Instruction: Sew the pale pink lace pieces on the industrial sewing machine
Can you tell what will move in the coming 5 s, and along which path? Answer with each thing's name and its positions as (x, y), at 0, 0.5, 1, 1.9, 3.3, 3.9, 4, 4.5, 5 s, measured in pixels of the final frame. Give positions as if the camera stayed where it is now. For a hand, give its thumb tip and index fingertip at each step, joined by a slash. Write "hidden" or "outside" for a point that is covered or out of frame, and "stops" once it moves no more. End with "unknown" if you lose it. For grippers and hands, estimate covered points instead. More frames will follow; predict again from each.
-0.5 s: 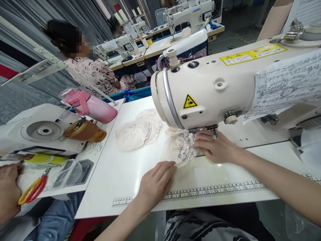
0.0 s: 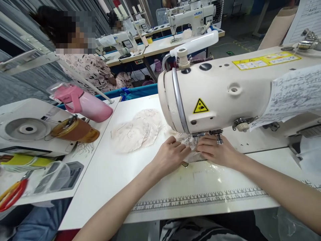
pale pink lace piece: (188, 147) (190, 150) (190, 150) (193, 150) (190, 146) (192, 145) (192, 145) (189, 143) (185, 140)
left hand: (184, 148)/(188, 152) (188, 154)/(196, 145) (185, 155)/(196, 144) (190, 156)/(196, 142) (189, 155)/(192, 143) (191, 154)/(194, 142) (191, 154)/(193, 141) (189, 150)/(193, 147) (185, 149)/(189, 147)
right hand: (202, 148)/(197, 149) (200, 148)/(196, 152) (198, 150)/(195, 154) (203, 145)/(199, 145) (201, 147)/(196, 148) (203, 143)/(197, 142) (202, 143)/(197, 142) (202, 144)/(197, 142) (198, 148)/(194, 149)

